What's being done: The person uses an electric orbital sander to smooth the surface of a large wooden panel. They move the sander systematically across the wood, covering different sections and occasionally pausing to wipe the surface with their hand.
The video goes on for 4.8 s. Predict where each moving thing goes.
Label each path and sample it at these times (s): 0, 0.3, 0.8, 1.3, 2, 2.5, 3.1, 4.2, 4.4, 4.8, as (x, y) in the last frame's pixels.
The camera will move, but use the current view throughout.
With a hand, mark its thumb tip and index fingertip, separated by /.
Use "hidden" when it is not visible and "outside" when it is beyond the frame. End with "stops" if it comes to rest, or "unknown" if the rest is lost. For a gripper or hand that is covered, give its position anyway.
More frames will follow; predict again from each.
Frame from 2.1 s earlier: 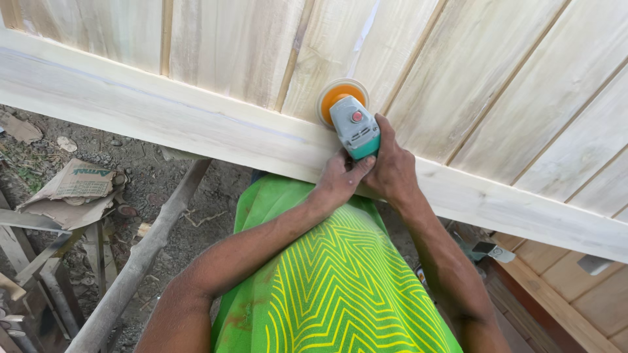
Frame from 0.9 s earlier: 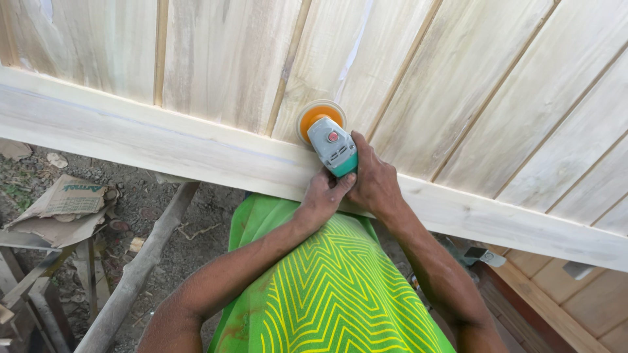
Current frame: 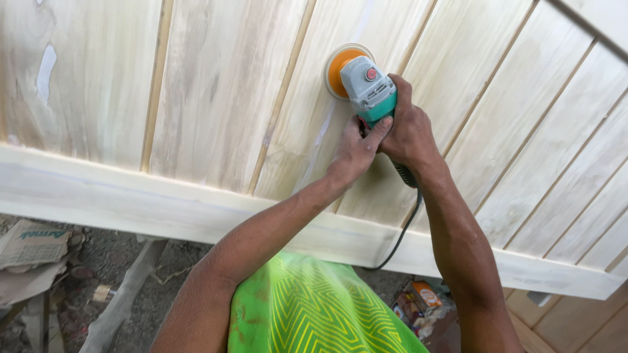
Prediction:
teal and grey electric sander with orange disc: (376, 103) (405, 40) outside (424, 41) (344, 220) (369, 192) (431, 49) (399, 97) (370, 160) (327, 224)
left hand: (389, 120)/(377, 119) (419, 56)/(403, 65) outside/(436, 4) (442, 53)/(411, 58) (355, 238)/(351, 215) (379, 212)/(371, 200) (444, 66)/(425, 73) (411, 117)/(395, 112) (378, 181)/(370, 170) (338, 243)/(335, 224)
right hand: (365, 127)/(394, 76) (392, 63)/(430, 10) (427, 6)/outside (406, 60)/(447, 14) (339, 247)/(360, 203) (357, 215)/(388, 175) (417, 71)/(458, 26) (385, 116)/(420, 77) (357, 178)/(386, 138) (324, 254)/(341, 203)

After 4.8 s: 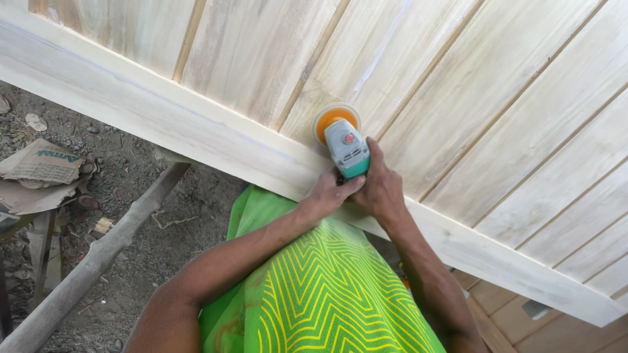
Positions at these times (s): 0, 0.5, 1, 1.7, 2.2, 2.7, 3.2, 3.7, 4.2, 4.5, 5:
teal and grey electric sander with orange disc: (352, 162) (348, 145) (397, 80) outside outside (431, 18) (363, 104) (347, 109) (350, 83) (336, 89) (333, 98)
left hand: (361, 181)/(358, 168) (358, 161)/(356, 150) (408, 95)/(400, 93) outside outside (443, 36)/(423, 45) (371, 119)/(364, 110) (356, 125)/(349, 119) (357, 101)/(351, 103) (345, 102)/(342, 103) (341, 112)/(340, 109)
right hand: (343, 191)/(374, 139) (340, 172)/(369, 120) (384, 97)/(420, 51) outside outside (411, 38)/outside (351, 121)/(381, 77) (337, 129)/(365, 84) (337, 103)/(368, 59) (327, 104)/(354, 57) (327, 117)/(353, 71)

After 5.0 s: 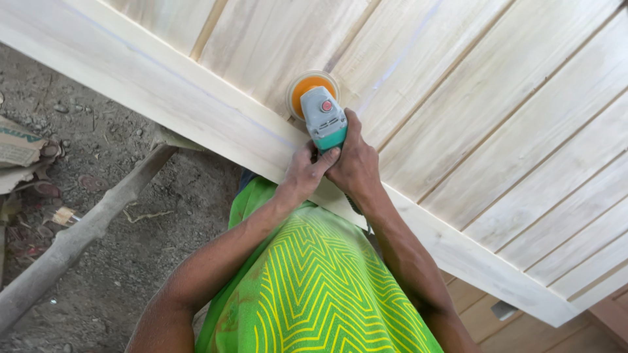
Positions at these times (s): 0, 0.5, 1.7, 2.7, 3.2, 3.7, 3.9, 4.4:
teal and grey electric sander with orange disc: (329, 133) (360, 163) outside (379, 118) (349, 133) (314, 91) (290, 77) (336, 127)
left hand: (337, 151)/(334, 143) (367, 182)/(360, 170) (462, 59)/outside (368, 157)/(364, 153) (354, 153)/(350, 147) (320, 113)/(320, 112) (296, 96)/(297, 98) (338, 147)/(338, 140)
right hand: (321, 152)/(352, 108) (351, 180)/(384, 143) outside (365, 133)/(402, 90) (338, 151)/(370, 111) (304, 110)/(335, 63) (285, 96)/(312, 45) (319, 141)/(357, 103)

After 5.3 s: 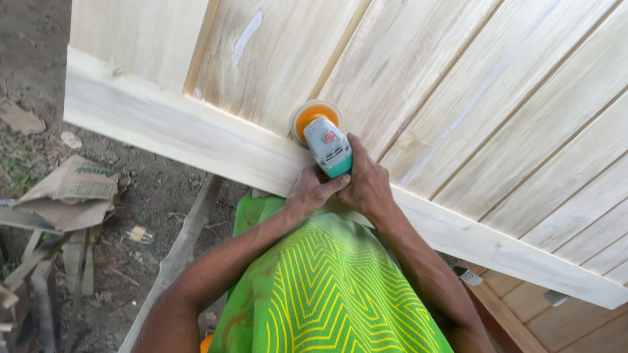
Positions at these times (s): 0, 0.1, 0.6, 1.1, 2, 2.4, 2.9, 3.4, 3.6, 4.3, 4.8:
teal and grey electric sander with orange disc: (336, 161) (336, 158) (391, 97) outside outside outside outside outside outside outside outside
left hand: (347, 181)/(345, 170) (348, 176)/(347, 165) (403, 116)/(391, 107) (497, 11)/(464, 31) outside outside (532, 3)/(490, 19) outside outside outside outside
right hand: (341, 178)/(355, 133) (341, 177)/(354, 131) (383, 116)/(414, 68) (460, 20)/outside outside outside outside outside outside outside outside

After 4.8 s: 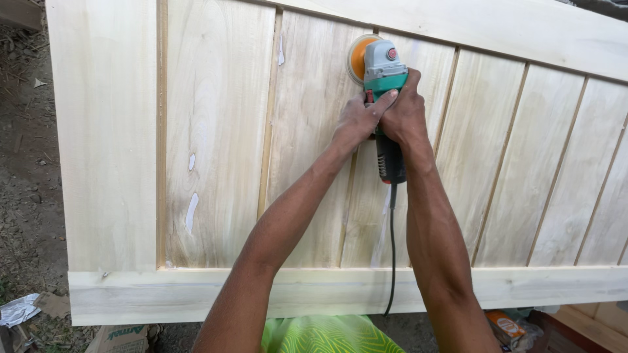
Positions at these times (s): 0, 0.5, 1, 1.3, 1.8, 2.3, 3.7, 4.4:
teal and grey electric sander with orange disc: (386, 83) (289, 79) (375, 100) (357, 153) (366, 91) (356, 203) (306, 341) (253, 330)
left hand: (392, 93)/(377, 102) (300, 85)/(302, 89) (380, 116)/(366, 123) (369, 165)/(360, 158) (379, 97)/(370, 104) (370, 217)/(364, 207) outside/(317, 336) (267, 349)/(273, 325)
right hand: (371, 93)/(402, 71) (287, 99)/(307, 61) (359, 115)/(392, 86) (347, 168)/(372, 130) (359, 108)/(380, 72) (346, 218)/(367, 187) outside/(314, 322) (263, 351)/(263, 308)

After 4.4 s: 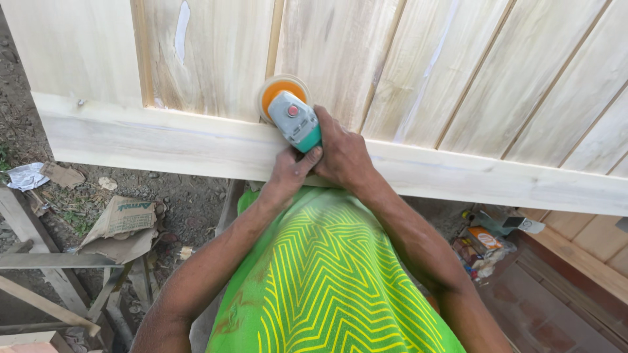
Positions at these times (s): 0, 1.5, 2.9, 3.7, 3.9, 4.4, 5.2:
teal and grey electric sander with orange disc: (304, 134) outside (384, 112) (378, 99) (400, 64) outside outside
left hand: (319, 151)/(319, 141) outside (401, 123)/(391, 110) (397, 104)/(388, 94) (416, 75)/(406, 71) outside outside
right hand: (313, 155)/(320, 106) outside (387, 130)/(397, 80) (382, 115)/(393, 60) (398, 84)/(413, 29) outside outside

